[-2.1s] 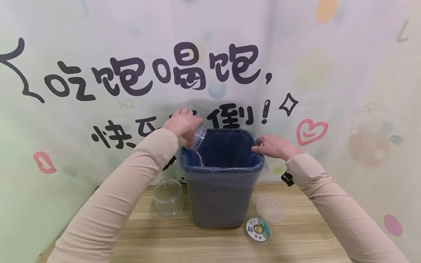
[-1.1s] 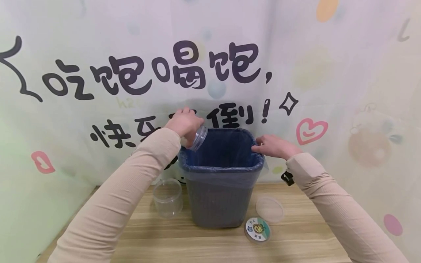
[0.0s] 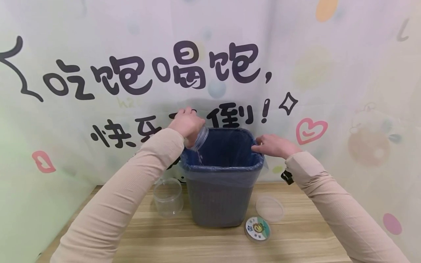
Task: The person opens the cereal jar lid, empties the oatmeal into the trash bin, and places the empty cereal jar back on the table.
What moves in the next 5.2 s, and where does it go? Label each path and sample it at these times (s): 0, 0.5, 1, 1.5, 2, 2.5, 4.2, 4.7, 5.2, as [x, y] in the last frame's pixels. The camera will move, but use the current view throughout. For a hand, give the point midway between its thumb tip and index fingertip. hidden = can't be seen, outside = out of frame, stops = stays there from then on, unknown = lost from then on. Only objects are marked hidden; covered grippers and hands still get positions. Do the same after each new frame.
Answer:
clear plastic cereal jar: [195, 135] [195, 136] [196, 136] [197, 136] [197, 135] [197, 134] [205, 134] stops
left hand: [194, 134] [194, 135] [193, 137] [195, 137] [195, 138] [198, 137] [207, 132] [204, 133] unknown

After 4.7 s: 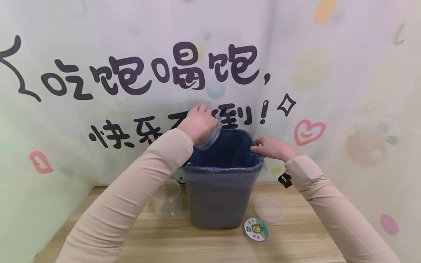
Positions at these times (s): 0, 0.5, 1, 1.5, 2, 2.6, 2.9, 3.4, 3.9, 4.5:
clear plastic cereal jar: [205, 134] [202, 136] [200, 138] [188, 133] [166, 139] [158, 178] [160, 199] [174, 224] [179, 231] [179, 230]

